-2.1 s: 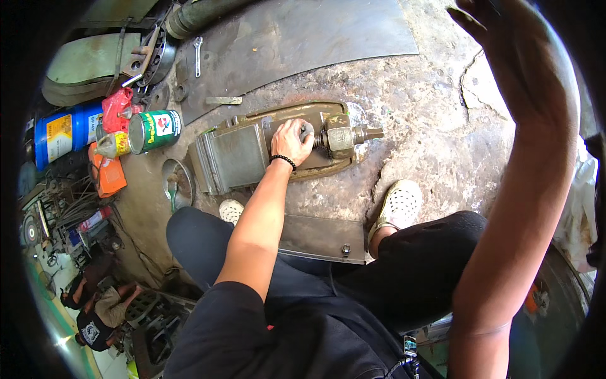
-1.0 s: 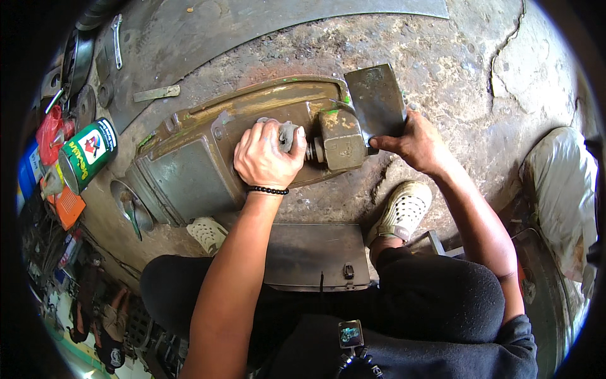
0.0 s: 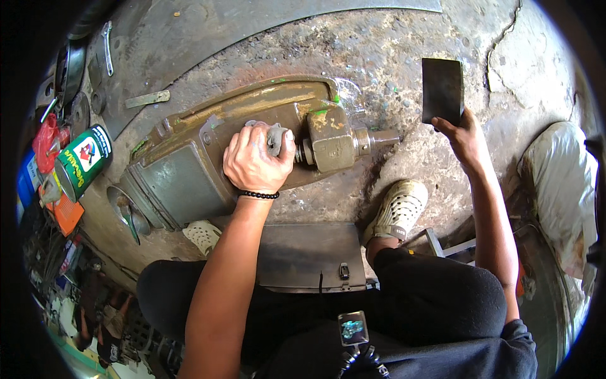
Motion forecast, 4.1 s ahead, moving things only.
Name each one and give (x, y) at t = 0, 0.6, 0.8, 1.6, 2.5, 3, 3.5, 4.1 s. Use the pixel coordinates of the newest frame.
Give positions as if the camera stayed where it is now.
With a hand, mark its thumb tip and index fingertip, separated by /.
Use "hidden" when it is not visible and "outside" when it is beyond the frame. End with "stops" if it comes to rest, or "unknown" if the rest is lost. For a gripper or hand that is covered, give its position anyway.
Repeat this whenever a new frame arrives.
dark rectangular sandpaper sheet: (442, 91) (369, 89) (366, 92) (367, 93) (368, 90) (369, 95) (371, 92) (375, 97)
right hand: (430, 116)/(435, 108) (370, 128)/(375, 117) (367, 135)/(372, 121) (359, 129)/(367, 116) (360, 129)/(368, 119) (360, 129)/(370, 113) (360, 131)/(373, 107) (358, 132)/(371, 108)

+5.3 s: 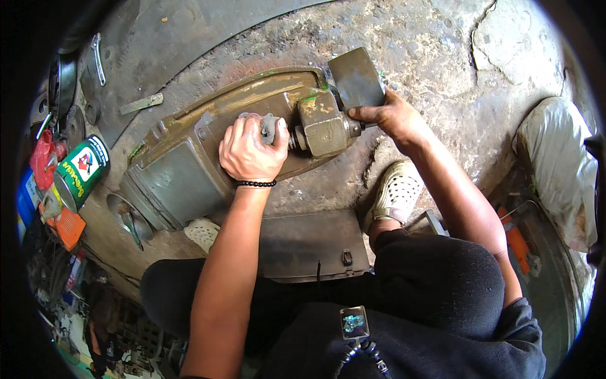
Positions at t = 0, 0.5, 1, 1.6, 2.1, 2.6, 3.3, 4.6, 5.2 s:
dark rectangular sandpaper sheet: (358, 81) (367, 62) (448, 51) (443, 63) (412, 45) (409, 42) (401, 51) (343, 82) (352, 77)
folded grey and pink sandpaper: (266, 126) (264, 127) (345, 85) (351, 157) (345, 97) (319, 144) (273, 196) (258, 123) (261, 124)
left hand: (282, 118)/(260, 119) (280, 119)/(260, 118) (353, 97)/(333, 81) (356, 174)/(350, 154) (356, 116)/(347, 96) (321, 157)/(310, 137) (279, 202)/(267, 186) (264, 115)/(252, 120) (278, 130)/(259, 123)
right hand: (351, 117)/(360, 101) (360, 92)/(365, 87) (436, 67)/(431, 68) (435, 80)/(431, 83) (406, 67)/(408, 74) (404, 63)/(404, 69) (399, 74)/(400, 78) (359, 101)/(356, 99) (360, 99)/(357, 87)

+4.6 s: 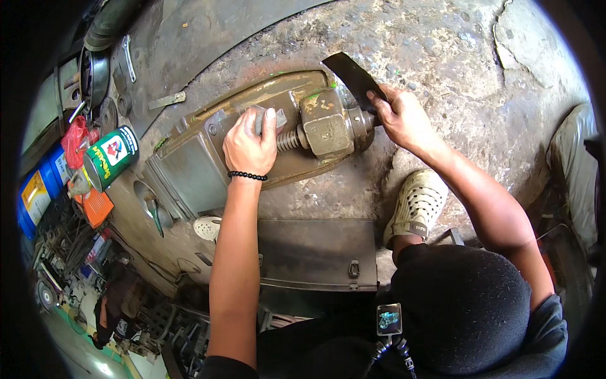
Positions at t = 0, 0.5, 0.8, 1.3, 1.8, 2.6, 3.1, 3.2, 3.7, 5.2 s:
dark rectangular sandpaper sheet: (355, 79) (361, 71) (360, 65) (393, 54) (367, 75) (376, 64) (380, 65) (383, 67) (376, 64) (377, 67)
left hand: (272, 110)/(264, 115) (284, 125)/(268, 118) (271, 112)/(267, 113) (274, 112)/(268, 113) (278, 113)/(271, 115) (286, 110)/(277, 112) stops
right hand: (371, 98)/(370, 96) (371, 94)/(368, 82) (369, 90)/(368, 85) (386, 91)/(395, 98) (365, 114)/(384, 115) (372, 104)/(383, 105) (373, 104)/(386, 100) (373, 104)/(386, 100) (370, 101)/(383, 96) (372, 103)/(382, 93)

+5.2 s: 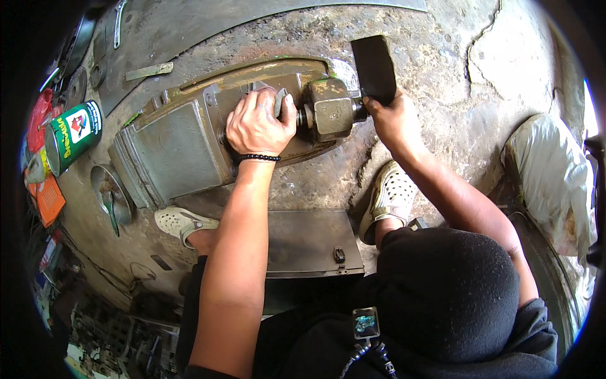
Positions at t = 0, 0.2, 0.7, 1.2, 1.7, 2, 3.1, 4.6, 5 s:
dark rectangular sandpaper sheet: (374, 69) (375, 72) (367, 67) (377, 70) (371, 66) (371, 66) (440, 74) (434, 69) (376, 63)
folded grey and pink sandpaper: (276, 99) (277, 98) (276, 99) (277, 98) (276, 99) (276, 98) (271, 96) (321, 133) (254, 98)
left hand: (286, 95)/(273, 96) (286, 95)/(274, 95) (286, 95)/(274, 95) (284, 95)/(273, 93) (286, 96)/(274, 95) (286, 95)/(274, 95) (271, 87)/(264, 87) (317, 133)/(305, 123) (266, 96)/(257, 87)
right hand: (366, 99)/(373, 92) (365, 98)/(374, 92) (364, 95)/(371, 89) (366, 99)/(372, 93) (366, 99)/(371, 93) (365, 98)/(372, 91) (417, 91)/(418, 97) (414, 83)/(414, 89) (377, 99)/(377, 93)

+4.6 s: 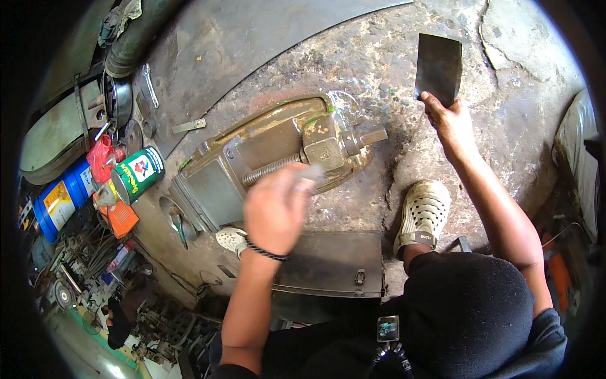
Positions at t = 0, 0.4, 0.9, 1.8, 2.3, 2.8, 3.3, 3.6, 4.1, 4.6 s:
dark rectangular sandpaper sheet: (438, 69) (363, 87) (355, 94) (365, 86) (378, 84) (361, 86) (356, 90) (362, 92) (358, 89) (362, 95)
folded grey and pink sandpaper: (312, 175) (267, 145) (274, 140) stops
left hand: (305, 177)/(298, 167) (277, 141)/(268, 135) (282, 138)/(273, 136) (288, 134)/(280, 134) (285, 133)/(277, 134) (288, 133)/(279, 132) (288, 133)/(279, 133) (287, 133)/(278, 133) (289, 134)/(280, 133) (284, 133)/(275, 133)
right hand: (420, 93)/(424, 98) (370, 127)/(376, 117) (362, 131)/(378, 123) (375, 117)/(381, 103) (377, 116)/(384, 102) (370, 115)/(375, 104) (370, 118)/(374, 108) (367, 117)/(372, 106) (369, 116)/(376, 109) (367, 121)/(373, 109)

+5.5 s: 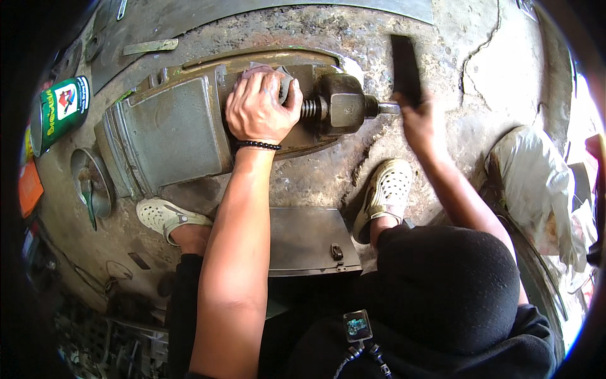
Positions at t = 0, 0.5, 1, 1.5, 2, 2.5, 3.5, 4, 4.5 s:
dark rectangular sandpaper sheet: (406, 69) (440, 84) (440, 82) (410, 106) (424, 96) (369, 64) (352, 68) (351, 68) (400, 64)
folded grey and pink sandpaper: (279, 81) (324, 76) (300, 84) (280, 91) (276, 88) (281, 92) (267, 93) (276, 94) (271, 87)
left hand: (291, 80)/(278, 76) (335, 84)/(320, 70) (353, 180)/(346, 166) (294, 92)/(282, 81) (297, 119)/(291, 86) (284, 85)/(275, 77) (288, 124)/(289, 96) (294, 123)/(293, 100) (297, 119)/(288, 86)
right hand: (397, 93)/(404, 84) (422, 95)/(422, 98) (423, 95)/(421, 96) (413, 123)/(408, 127) (422, 106)/(418, 104) (376, 75)/(375, 76) (361, 90)/(363, 74) (360, 85)/(362, 87) (401, 80)/(398, 74)

